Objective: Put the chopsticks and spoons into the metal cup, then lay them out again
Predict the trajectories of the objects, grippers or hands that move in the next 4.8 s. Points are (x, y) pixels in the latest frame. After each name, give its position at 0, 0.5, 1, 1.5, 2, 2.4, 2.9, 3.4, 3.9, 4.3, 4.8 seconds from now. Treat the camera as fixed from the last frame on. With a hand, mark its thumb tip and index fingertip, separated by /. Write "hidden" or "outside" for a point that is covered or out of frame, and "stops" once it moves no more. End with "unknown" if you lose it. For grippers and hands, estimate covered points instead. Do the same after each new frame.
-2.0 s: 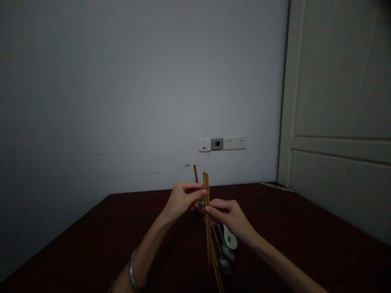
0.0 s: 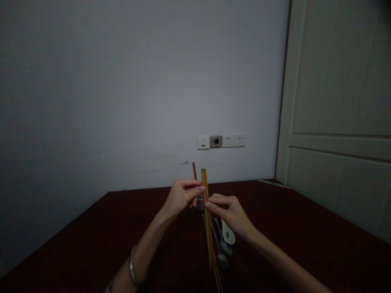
left hand: (207, 187)/(206, 188) (208, 188)/(206, 188) (208, 189)/(207, 190) (207, 186)/(208, 191) (208, 187)/(209, 193) (207, 186)/(207, 191) (207, 187)/(208, 192) (210, 190)/(207, 193) (211, 191)/(207, 193) (211, 193)/(206, 196) (212, 194)/(206, 198)
right hand: (207, 204)/(202, 210) (207, 204)/(203, 211) (206, 204)/(202, 210) (203, 208)/(200, 214) (203, 209)/(199, 211) (211, 193)/(207, 189) (205, 181)/(200, 174) (206, 183)/(202, 174) (206, 183)/(201, 175) (209, 183)/(203, 178) (208, 185)/(202, 181)

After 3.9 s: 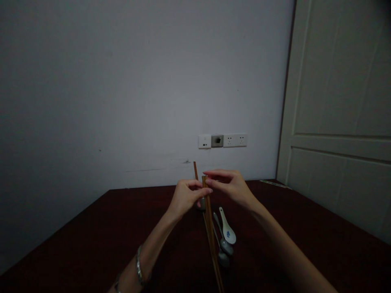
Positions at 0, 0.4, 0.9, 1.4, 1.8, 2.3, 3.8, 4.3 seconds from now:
pair of wooden chopsticks: (208, 215) (207, 219) (208, 222) (207, 222) (208, 223) (207, 224) (207, 225) (205, 226)
right hand: (208, 182)/(203, 174) (211, 182)/(205, 177) (211, 184)/(204, 179) (210, 185)/(205, 183) (211, 186)/(206, 186) (211, 187)/(204, 184) (214, 183)/(205, 181) (213, 181)/(207, 173)

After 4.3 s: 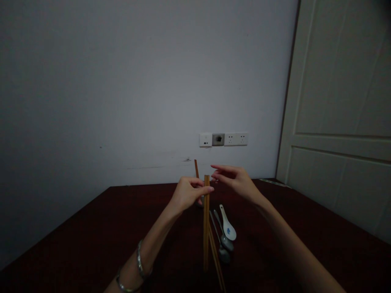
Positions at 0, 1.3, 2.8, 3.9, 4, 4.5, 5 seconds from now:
pair of wooden chopsticks: (206, 222) (204, 219) (201, 168) (199, 176) stops
left hand: (213, 188)/(210, 193) (211, 186)/(206, 189) (175, 187)/(176, 193) (175, 191)/(176, 198) stops
right hand: (215, 178)/(209, 170) (203, 208)/(202, 207) (201, 163)/(201, 164) (198, 176)/(200, 177) stops

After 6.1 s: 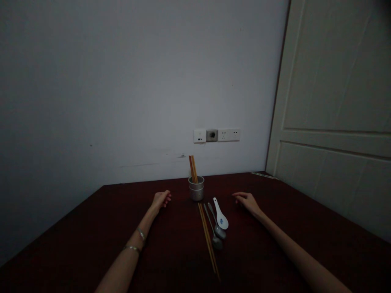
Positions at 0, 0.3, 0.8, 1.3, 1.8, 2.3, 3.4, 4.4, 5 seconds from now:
pair of wooden chopsticks: (208, 236) (208, 236) (208, 236) (205, 235) (202, 234) (203, 211) (196, 201) (201, 199) (202, 200)
left hand: (170, 192)/(170, 196) (174, 189)/(173, 197) (204, 212)/(198, 218) unknown
right hand: (236, 197)/(232, 196) (236, 196)/(232, 197) (235, 197)/(232, 198) (235, 197)/(232, 199) (235, 197)/(232, 199) (236, 195)/(233, 197) (198, 189)/(191, 186) (203, 183)/(194, 184) (203, 183)/(195, 186)

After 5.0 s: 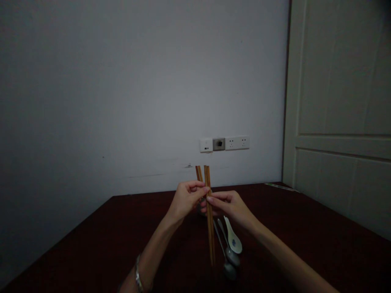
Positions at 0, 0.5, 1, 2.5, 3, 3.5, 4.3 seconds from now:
pair of wooden chopsticks: (210, 216) (210, 217) (210, 221) (207, 220) (206, 221) stops
left hand: (211, 188)/(208, 190) (211, 189)/(208, 190) (209, 187)/(206, 179) (209, 186)/(201, 171) stops
right hand: (209, 198)/(201, 201) (209, 199)/(203, 204) (207, 201)/(203, 208) (205, 204)/(201, 210) (204, 205)/(200, 211) (204, 205)/(199, 210) (203, 206)/(200, 207)

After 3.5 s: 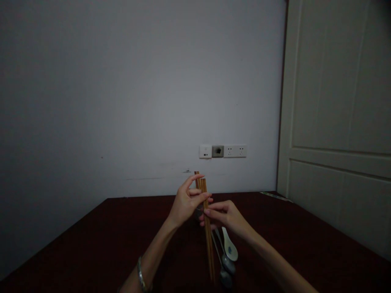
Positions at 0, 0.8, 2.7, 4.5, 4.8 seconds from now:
pair of wooden chopsticks: (208, 229) (207, 229) (204, 189) stops
right hand: (206, 210)/(200, 216) (205, 212)/(201, 212) (203, 182)/(204, 184) (206, 188)/(206, 190) (226, 202)/(226, 203)

